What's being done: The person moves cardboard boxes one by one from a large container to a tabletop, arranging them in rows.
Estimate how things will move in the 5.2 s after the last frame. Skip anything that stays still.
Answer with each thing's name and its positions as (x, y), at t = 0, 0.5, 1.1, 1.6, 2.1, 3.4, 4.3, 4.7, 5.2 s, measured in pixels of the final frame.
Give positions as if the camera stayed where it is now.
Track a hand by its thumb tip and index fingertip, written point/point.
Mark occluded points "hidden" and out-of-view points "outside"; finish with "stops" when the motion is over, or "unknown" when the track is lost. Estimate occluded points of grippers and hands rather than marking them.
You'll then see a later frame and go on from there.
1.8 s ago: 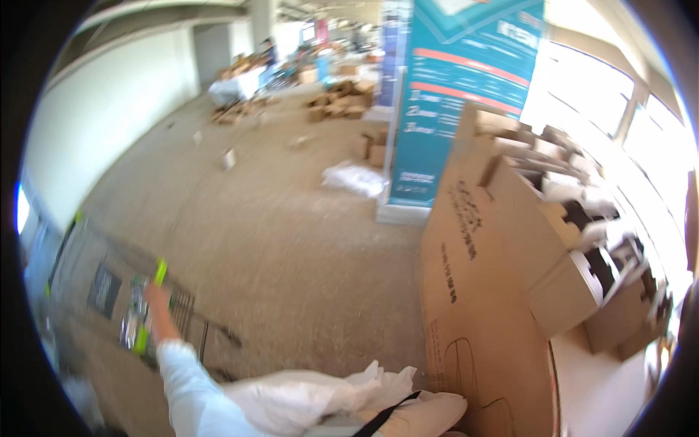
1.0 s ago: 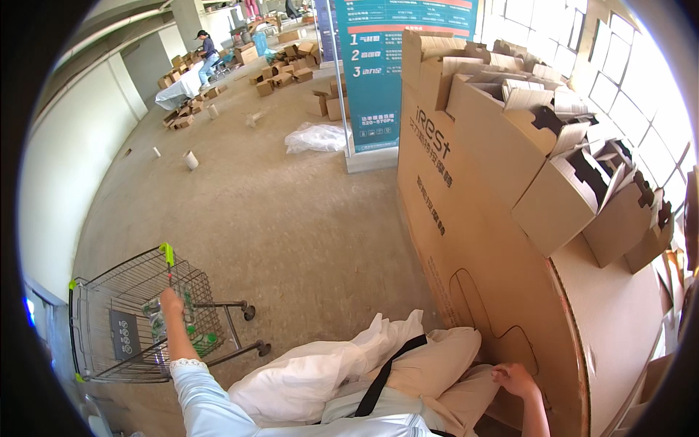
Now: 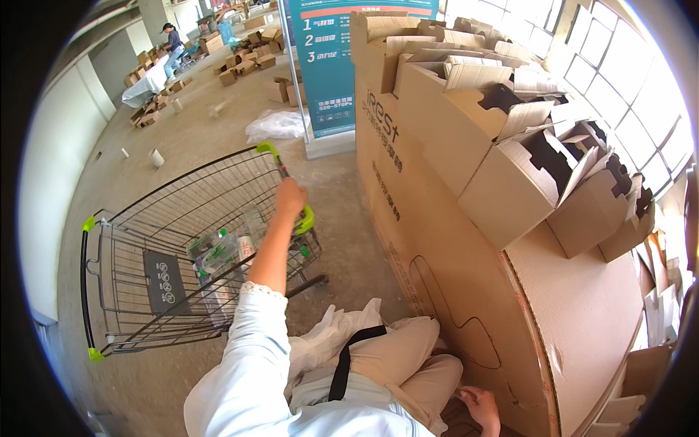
wire shopping cart with green corners: (199, 257) (254, 228) (256, 215) (242, 206) (249, 231) (257, 208) stops
large open cardboard box: (518, 188) (518, 188) (518, 188) (518, 188) (518, 188) (500, 152) (501, 178) (509, 189) (504, 226)
left hand: (302, 190)/(293, 190) (378, 214)/(369, 196) (306, 302)/(307, 260) (283, 267)/(262, 257) (327, 308)/(303, 301) (460, 185)/(452, 134) (453, 202)/(442, 148) (466, 241)/(447, 142) (439, 294)/(435, 142)
right hand: (464, 395)/(465, 390) (473, 426)/(476, 418) outside/(439, 431) (417, 415)/(420, 403) (424, 408)/(427, 395) (559, 192)/(575, 171) (564, 205)/(579, 182) (552, 240)/(554, 221) (551, 279)/(553, 250)

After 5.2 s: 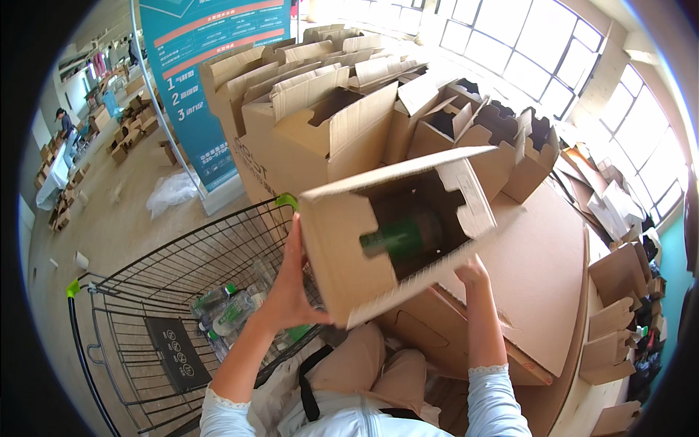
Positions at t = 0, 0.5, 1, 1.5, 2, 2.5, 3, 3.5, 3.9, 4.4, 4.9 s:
large open cardboard box: (391, 232) (335, 255) (294, 265) (290, 271) (339, 229) (469, 274) (585, 368) (601, 410) (598, 401) (597, 394) (598, 393)
left hand: (344, 317)/(303, 221) (303, 361)/(297, 330) (245, 327)/(304, 307) (250, 327)/(304, 307) (333, 356)/(301, 315) (422, 349)/(397, 291) (478, 363)/(510, 323) (425, 370)/(440, 351) (300, 403)/(300, 395) (295, 412)/(297, 398) (299, 413)/(312, 388)
right hand: (441, 260)/(440, 233) (410, 268)/(407, 239) (257, 198)/(281, 186) (271, 193)/(304, 191) (436, 246)/(437, 212) (538, 326)/(532, 321) (615, 417)/(621, 406) unknown

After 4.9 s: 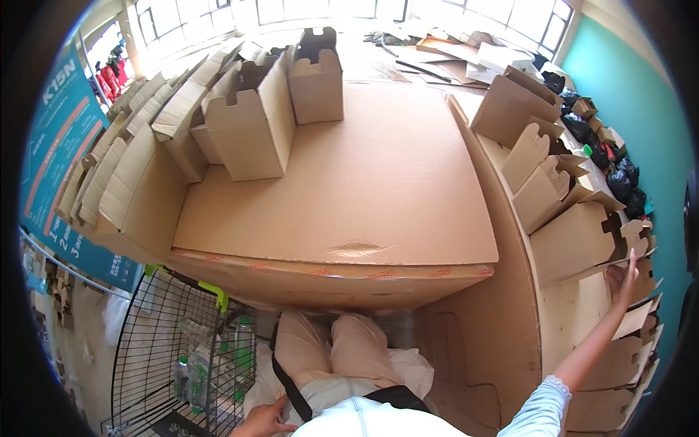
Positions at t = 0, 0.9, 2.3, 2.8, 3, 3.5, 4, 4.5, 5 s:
open cardboard box with notched flaps: (249, 122) (249, 122) (256, 122) (249, 135) (233, 159) (217, 184) (225, 194) (195, 252) (134, 364)
left hand: (287, 427)/(284, 400) (221, 160)/(198, 139) (260, 181)/(239, 161) (258, 201)/(235, 177) (250, 229)/(225, 204) (271, 266)/(197, 252) (278, 277)/(197, 259) (276, 347)/(209, 319) (190, 394)/(200, 365)
right hand: (633, 252)/(623, 254) (320, 172)/(328, 146) (301, 137)/(300, 134) (298, 159)/(294, 159) (290, 186)/(286, 183) (284, 133)/(280, 142) (287, 161)/(279, 160) (284, 178)/(275, 184) (153, 300)/(156, 266)

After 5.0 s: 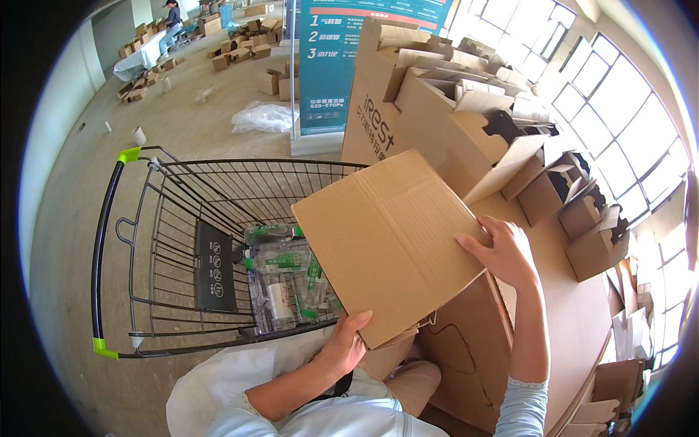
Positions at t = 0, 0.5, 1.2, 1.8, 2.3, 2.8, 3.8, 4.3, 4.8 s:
open cardboard box with notched flaps: (391, 246) (391, 253) (482, 252) (563, 320) (576, 323) hidden hidden hidden hidden
left hand: (361, 310)/(375, 293) (344, 278)/(401, 282) (419, 360)/(413, 307) (499, 323)/(521, 295) (504, 322)/(524, 293) outside/(543, 428) outside outside (571, 280)/(572, 272)
right hand: (462, 241)/(479, 223) (417, 180)/(433, 182) (567, 287)/(559, 270) (571, 378)/(583, 374) (582, 360)/(589, 359) unknown

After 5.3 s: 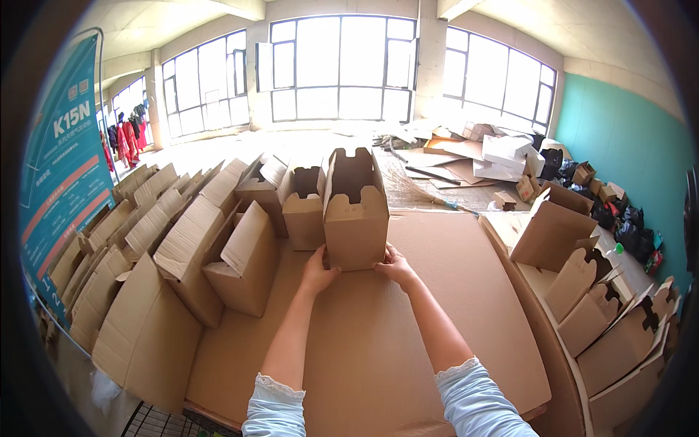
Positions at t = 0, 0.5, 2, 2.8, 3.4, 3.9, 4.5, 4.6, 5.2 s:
open cardboard box with notched flaps: (355, 213) (350, 227) (324, 361) outside hidden outside (340, 431) (383, 398) (526, 427)
left hand: (338, 268)/(324, 242) (340, 286)/(327, 258) outside/(243, 406) unknown
right hand: (373, 264)/(383, 240) (373, 287)/(376, 261) (370, 298)/(357, 300) (256, 407)/(252, 400) unknown

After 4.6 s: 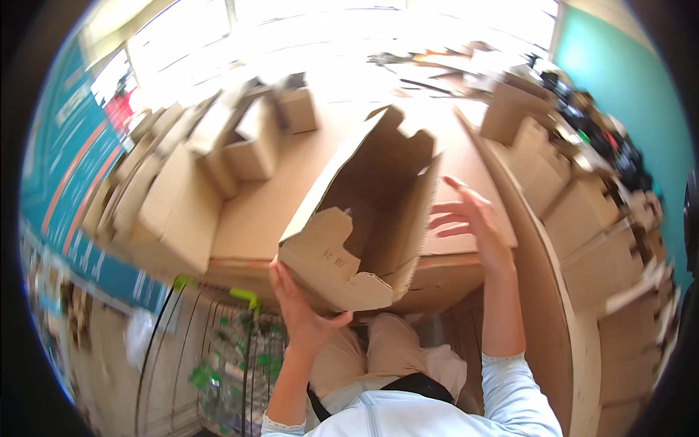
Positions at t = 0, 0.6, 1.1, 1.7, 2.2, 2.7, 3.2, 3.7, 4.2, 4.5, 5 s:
open cardboard box with notched flaps: (360, 213) (466, 232) (631, 367) (623, 357) (610, 335) (610, 335) (610, 335) (610, 335) hidden hidden hidden
small narrow cardboard box: (253, 142) (253, 142) (253, 142) (253, 142) (253, 142) (253, 142) (253, 145) (272, 183) (298, 210) (299, 207) (297, 224)
left hand: (348, 311)/(274, 267) (390, 329)/(332, 282) (464, 385)/(490, 358) (450, 382)/(478, 360) (396, 319)/(403, 292) (245, 174)/(237, 160) (261, 165)/(251, 159) (281, 226)/(273, 225) (298, 270)/(230, 223) (306, 266)/(234, 231) (300, 293)/(225, 260)
right hand: (455, 194)/(441, 179) (568, 266)/(570, 244) unknown

